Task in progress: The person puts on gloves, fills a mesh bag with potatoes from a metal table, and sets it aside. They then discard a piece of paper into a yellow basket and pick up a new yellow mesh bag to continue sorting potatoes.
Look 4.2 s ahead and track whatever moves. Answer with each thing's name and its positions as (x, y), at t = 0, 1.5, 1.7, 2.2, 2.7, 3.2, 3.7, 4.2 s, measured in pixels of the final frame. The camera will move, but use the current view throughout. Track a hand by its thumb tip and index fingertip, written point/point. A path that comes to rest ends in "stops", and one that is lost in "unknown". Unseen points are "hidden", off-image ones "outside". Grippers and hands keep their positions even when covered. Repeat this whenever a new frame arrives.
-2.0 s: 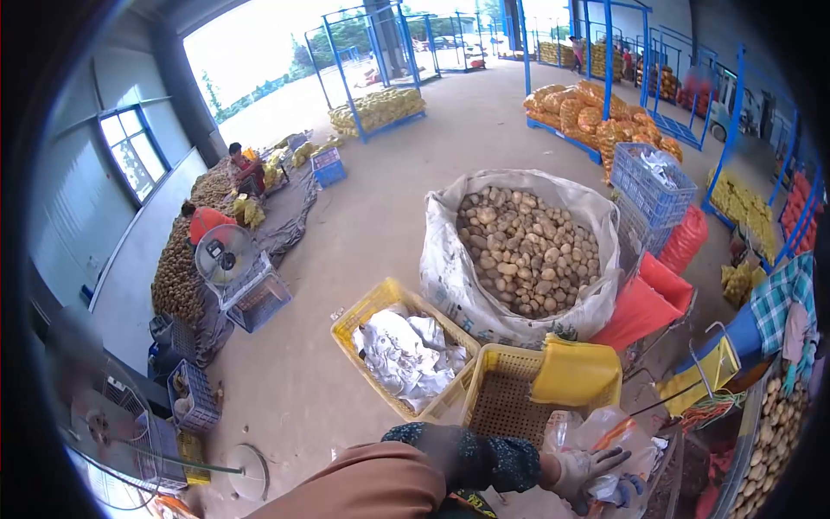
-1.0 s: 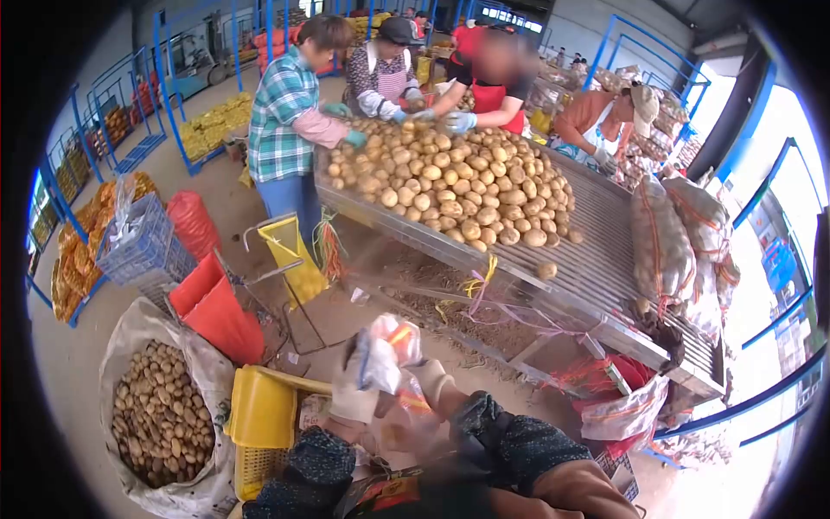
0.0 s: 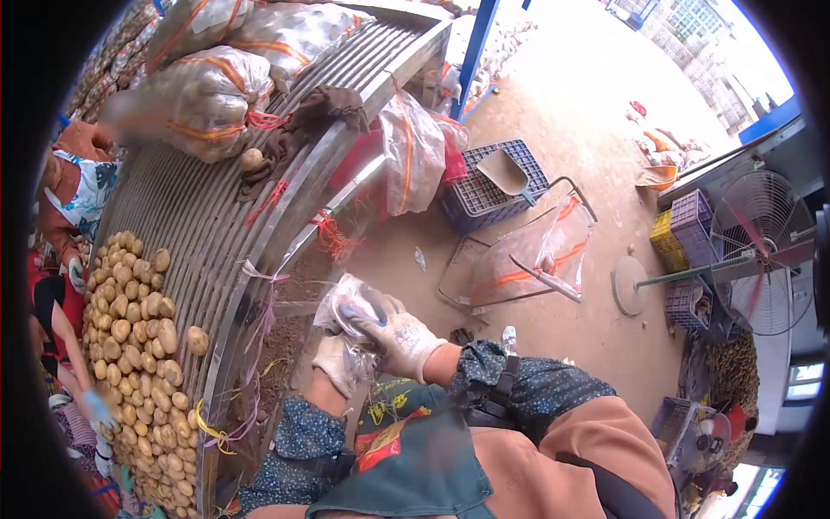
round potato: hidden hidden hidden hidden hidden (129, 390) (157, 392) (176, 386)
left hand: (371, 339)/(371, 314) (282, 274)/(241, 250) (223, 386)/(211, 379) (171, 448)/(165, 444) (129, 354)/(119, 353) (119, 386)/(123, 372) (142, 371)/(150, 363) (165, 370)/(166, 359)
right hand: (375, 364)/(345, 310) (512, 195)/(516, 184) (375, 224)/(368, 200) (161, 336)/(151, 337) (157, 315)/(149, 300) (165, 331)/(153, 325) (155, 343)/(160, 330) (157, 357)/(164, 353)

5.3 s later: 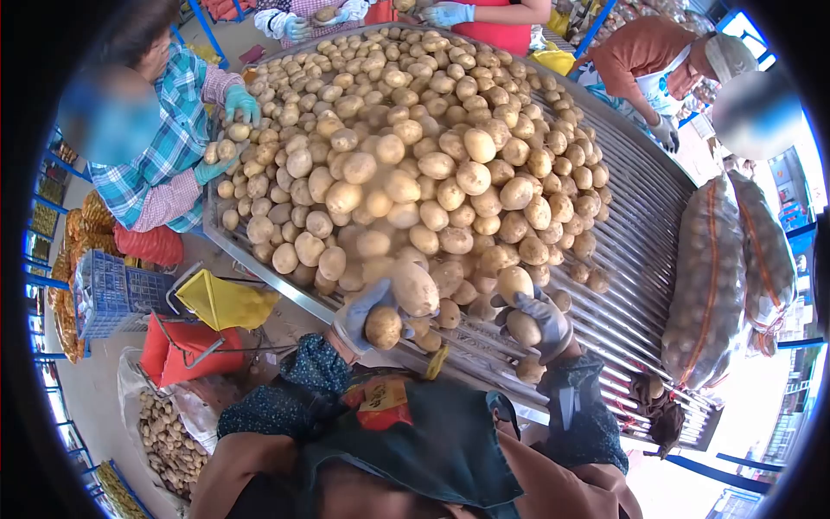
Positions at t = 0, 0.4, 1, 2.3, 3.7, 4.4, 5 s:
round potato: (383, 327) (223, 324) hidden hidden hidden hidden hidden
large oval potato: (414, 288) (230, 293) hidden hidden hidden hidden hidden
round potato: (515, 285) (255, 278) hidden hidden hidden hidden hidden
oval potato: (523, 328) (272, 311) hidden hidden hidden hidden hidden
round potato: (529, 370) hidden hidden (502, 360) (490, 360) (228, 290) hidden
oval potato: hidden hidden hidden hidden (503, 323) (200, 263) hidden
oval potato: hidden hidden hidden hidden (404, 322) (187, 307) (197, 316)
left hand: (381, 273)/(417, 276) (213, 292)/(233, 286) (187, 306)/(190, 297) (428, 312)/(429, 286) (396, 333)/(408, 310) (190, 295)/(199, 279) (188, 299)/(198, 295)
right hand: (521, 293)/(504, 281) (252, 279)/(255, 285) (202, 295)/(206, 298) (522, 346)/(507, 336) (520, 332)/(496, 310) (201, 259)/(198, 267) (211, 285)/(210, 282)

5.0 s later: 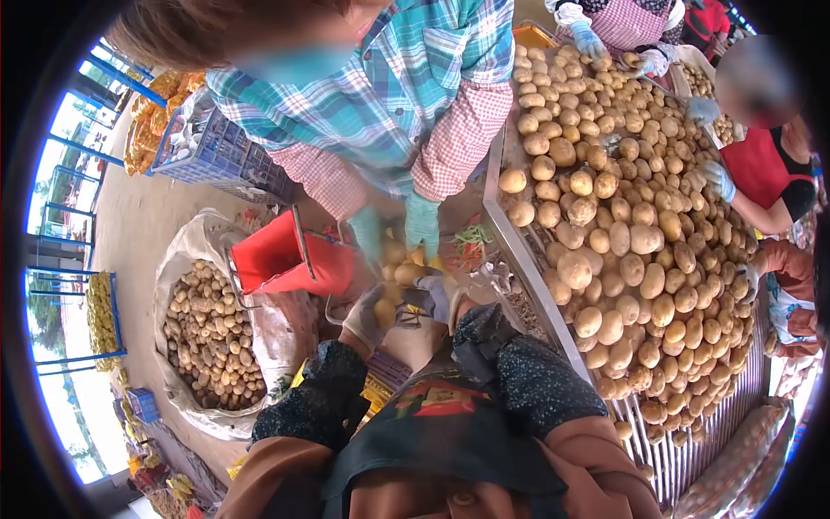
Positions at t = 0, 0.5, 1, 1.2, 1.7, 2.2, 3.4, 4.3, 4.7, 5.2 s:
round potato: hidden hidden hidden hidden hidden (664, 391) hidden (615, 428) (427, 373) hidden
oval potato: hidden hidden hidden hidden hidden hidden hidden (647, 411) (435, 345) hidden
round potato: hidden hidden hidden hidden hidden hidden hidden (648, 434) (470, 380) (386, 285)
oval potato: hidden hidden hidden hidden hidden hidden hidden (665, 443) (493, 372) (373, 264)
left hand: (377, 285)/(393, 284) (369, 279)/(385, 277) (370, 237)/(362, 235) (387, 243)/(371, 228) (654, 405)/(667, 385) (662, 402)/(668, 383) (648, 397)/(660, 379) (643, 419)/(659, 402) (441, 373)/(452, 336) (334, 269)/(345, 261)
right hand: (417, 280)/(410, 268) (419, 306)/(416, 296) (547, 394)/(550, 373) (599, 427)/(607, 414) (637, 433)/(647, 425) (650, 415)/(673, 393) (628, 429)/(648, 408) (680, 449)/(670, 422) (516, 363)/(475, 358) (374, 262)/(378, 257)

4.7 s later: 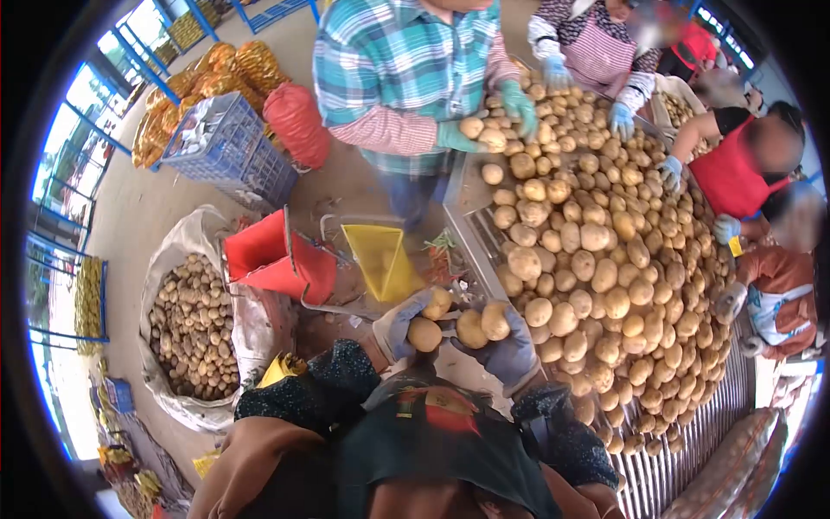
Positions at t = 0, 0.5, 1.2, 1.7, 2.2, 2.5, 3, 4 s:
round potato: (472, 328) (384, 265) hidden hidden hidden hidden hidden hidden
oval potato: (495, 320) (374, 245) hidden hidden hidden hidden hidden hidden
oval potato: hidden hidden hidden hidden (619, 352) (598, 349) (562, 340) (476, 318)
left hand: (440, 330)/(450, 300) (340, 238)/(349, 237) (391, 231)/(376, 219) (596, 359)/(611, 332) (630, 334)/(626, 336) (610, 325)/(610, 334) (623, 321)/(631, 283) (484, 271)/(507, 289)
right hand: (517, 309)/(479, 307) (378, 240)/(380, 240) (535, 378)/(537, 366) (636, 393)/(651, 387) (641, 374)/(659, 361) (642, 369)/(649, 361) (631, 357)/(646, 344) (554, 305)/(536, 284)

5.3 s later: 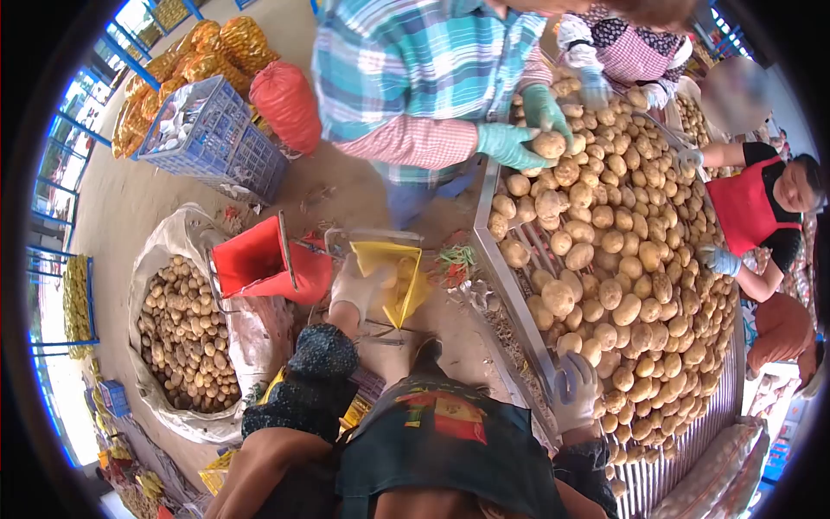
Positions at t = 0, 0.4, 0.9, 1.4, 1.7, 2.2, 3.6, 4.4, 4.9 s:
yellow mesh bag: hidden hidden hidden hidden hidden hidden (238, 419) (253, 435) (219, 391)
left hand: (376, 268)/(369, 260) (472, 297)/(482, 292) (595, 389)/(625, 376) (395, 405)/(391, 395) (287, 398)/(287, 399) (265, 384)/(272, 388) (259, 446)/(248, 433) (258, 467)/(224, 451) (218, 430)/(192, 405)
right hand: (560, 374)/(565, 358) (572, 403)/(598, 385) (573, 404)/(590, 387) (570, 414)/(584, 390) (509, 393)/(536, 380) (414, 392)/(416, 372) (274, 407)/(265, 396) (299, 447)/(296, 441) (314, 422)/(279, 416)

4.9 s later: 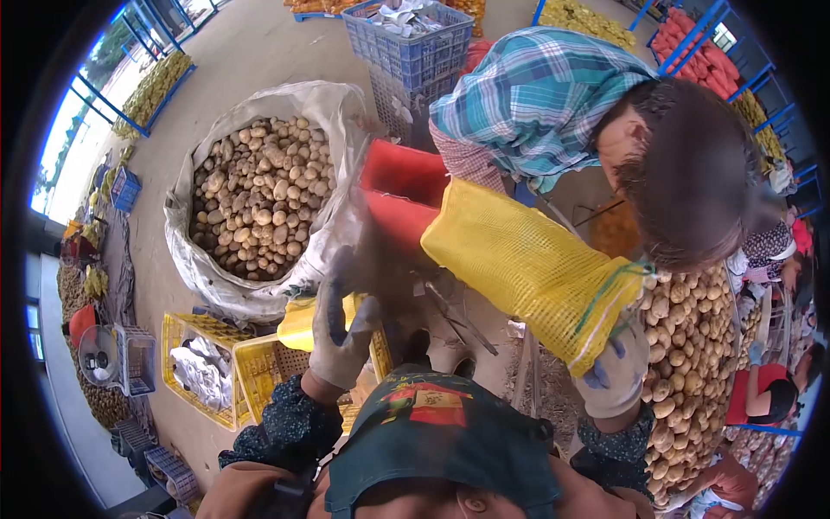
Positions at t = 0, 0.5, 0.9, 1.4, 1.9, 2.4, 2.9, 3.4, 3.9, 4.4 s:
yellow mesh bag: (532, 272) (564, 333) (583, 379) (552, 323) (535, 260) (549, 240) (543, 245) (526, 265) (513, 292) (528, 280)
left hand: (372, 303)/(348, 256) (550, 364)/(566, 293) (580, 372)/(596, 328) (525, 282)/(524, 280) (505, 226)/(511, 223) (523, 213)/(523, 210) (517, 214)/(516, 216) (500, 248)/(492, 246) (491, 280)/(478, 278) (514, 277)/(495, 275)
right hand: (571, 349)/(576, 328) (590, 357)/(585, 342) (600, 360)/(604, 341) (581, 340)/(581, 329) (567, 286)/(568, 277) (580, 263)/(580, 255) (575, 260)/(572, 255) (536, 299)/(540, 300) (520, 331)/(526, 327) (531, 307)/(543, 310)

